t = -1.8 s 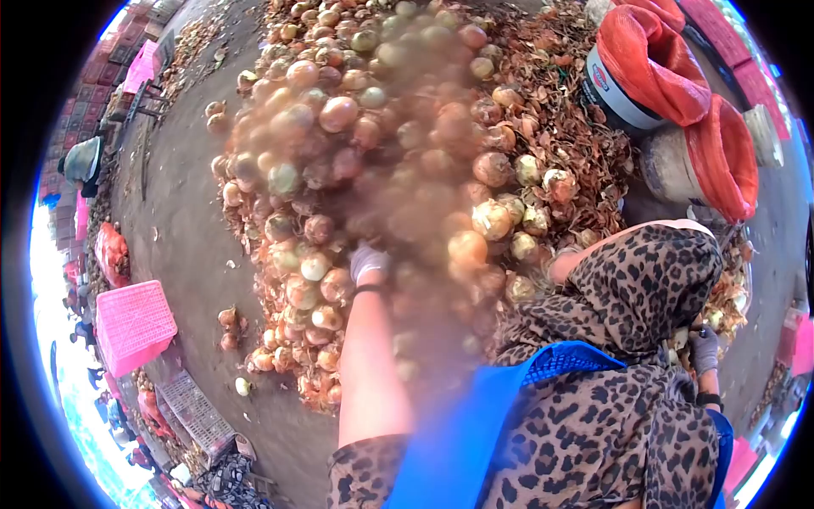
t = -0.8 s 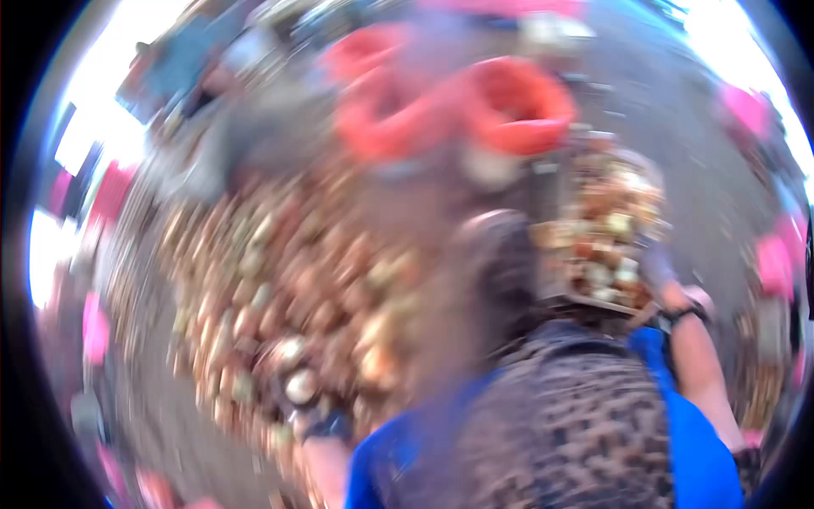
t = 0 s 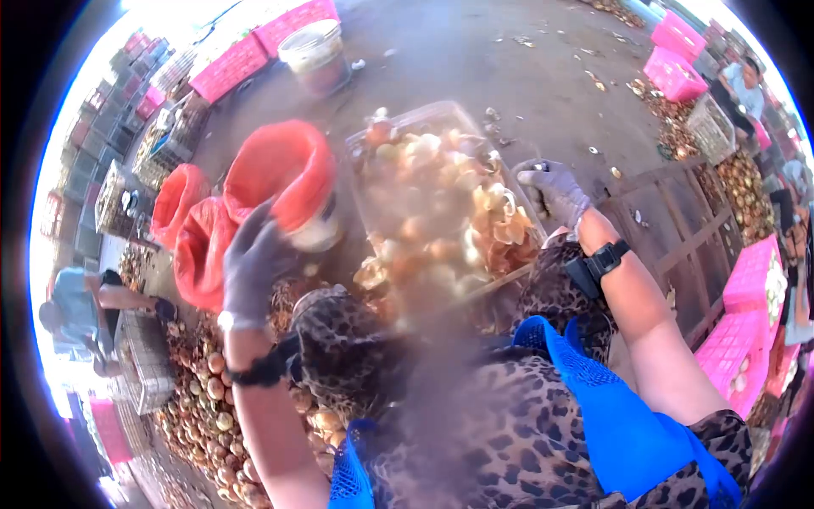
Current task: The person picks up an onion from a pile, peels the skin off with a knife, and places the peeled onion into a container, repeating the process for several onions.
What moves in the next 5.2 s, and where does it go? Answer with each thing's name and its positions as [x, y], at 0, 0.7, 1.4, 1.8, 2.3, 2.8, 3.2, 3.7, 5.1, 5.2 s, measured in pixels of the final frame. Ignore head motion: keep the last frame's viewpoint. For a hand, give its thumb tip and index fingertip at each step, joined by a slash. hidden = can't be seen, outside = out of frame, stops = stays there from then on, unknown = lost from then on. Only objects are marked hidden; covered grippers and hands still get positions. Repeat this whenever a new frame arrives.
large golden onion: [343, 447] [343, 447] [343, 447] [311, 437] stops
left hand: [273, 230]/[270, 212] outside [326, 488]/[330, 483] [329, 478]/[328, 477] [329, 492]/[332, 492] [330, 481]/[332, 481] outside outside outside outside
right hand: [522, 173]/[517, 171] [484, 188]/[488, 186] [425, 217]/[428, 212] [448, 220]/[453, 216] [460, 224]/[462, 217] [451, 227]/[457, 224] [440, 215]/[442, 209] [440, 229]/[440, 224] [465, 225]/[466, 219] [469, 224]/[470, 217]

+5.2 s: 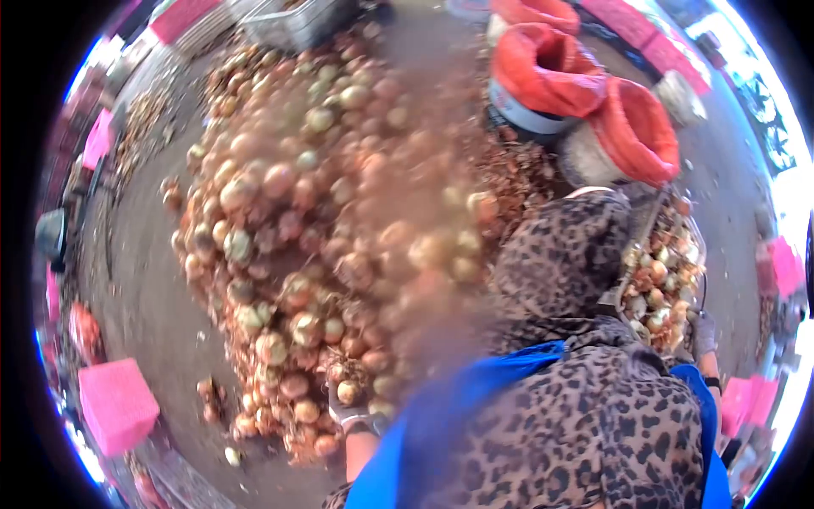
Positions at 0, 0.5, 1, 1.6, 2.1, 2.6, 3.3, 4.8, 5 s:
small peeling knife: hidden [742, 331] [731, 333] [703, 303] [680, 291] [731, 361] hidden hidden [683, 257]
large round onion: hidden hidden hidden hidden hidden hidden [719, 295] [709, 243] [692, 246]
handful of small brown onions: [347, 386] [562, 121] hidden hidden hidden hidden hidden hidden hidden
left hand: [330, 376]/[336, 366] [564, 100]/[570, 100] [686, 322]/[694, 314] [610, 167]/[606, 161] [446, 274]/[423, 264] [485, 210]/[472, 202] [724, 279]/[723, 277] [715, 253]/[707, 232] [703, 230]/[692, 238]
right hand: [692, 312]/[691, 310] [738, 330]/[735, 326] [720, 339]/[718, 336] [703, 308]/[700, 304] [678, 302]/[680, 296] [722, 367]/[720, 364] [717, 304]/[715, 286] [678, 282]/[676, 280] [683, 285]/[681, 285]

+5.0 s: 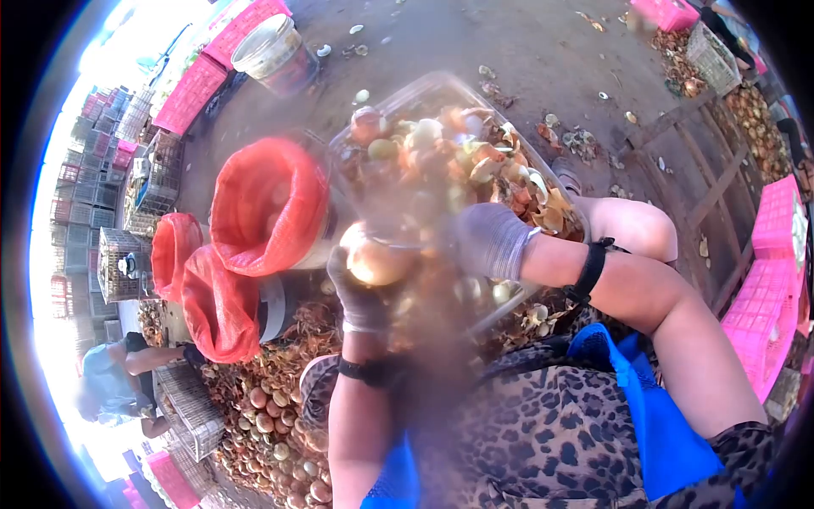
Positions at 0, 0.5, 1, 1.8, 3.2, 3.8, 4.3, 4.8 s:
small peeling knife: [404, 244] hidden hidden hidden [427, 241] hidden hidden hidden
large round onion: [376, 255] [367, 257] [412, 248] [410, 243] [410, 237] [421, 233] [395, 216] [407, 203]
left hand: [339, 248]/[371, 223] [380, 229]/[385, 213] [362, 226]/[410, 216] [388, 256]/[411, 217] [393, 231]/[417, 212] [441, 239]/[421, 213] [392, 229]/[403, 197] [393, 214]/[425, 185]
right hand: [452, 251]/[455, 245] [453, 272]/[451, 265] [439, 227]/[435, 214] [474, 190]/[480, 177] [453, 227]/[440, 208] [469, 221]/[469, 210] [434, 239]/[424, 194] [445, 198]/[428, 183]

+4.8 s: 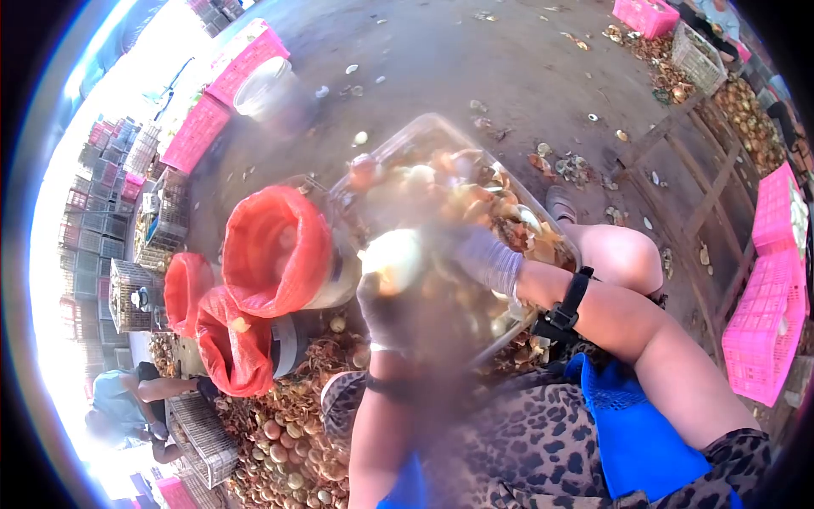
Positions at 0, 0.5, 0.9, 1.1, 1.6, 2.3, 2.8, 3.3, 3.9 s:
small peeling knife: hidden hidden hidden [411, 274] [409, 276] [415, 281] hidden hidden [451, 239]
large round onion: [396, 260] [405, 264] [401, 264] [404, 263] [401, 268] [408, 274] [417, 278] [432, 274] [393, 281]
left hand: [384, 270]/[412, 242] [405, 269]/[407, 248] [401, 274]/[413, 244] [405, 278]/[412, 251] [393, 280]/[417, 255] [416, 286]/[413, 257] [427, 293]/[414, 253] [407, 278]/[428, 254] [357, 287]/[403, 258]
right hand: [436, 246]/[420, 232] [425, 247]/[415, 233] [435, 258]/[421, 225] [434, 278]/[413, 246] [432, 276]/[406, 251] [438, 277]/[421, 266] [457, 245]/[452, 239] [445, 250]/[444, 241] [475, 216]/[475, 210]

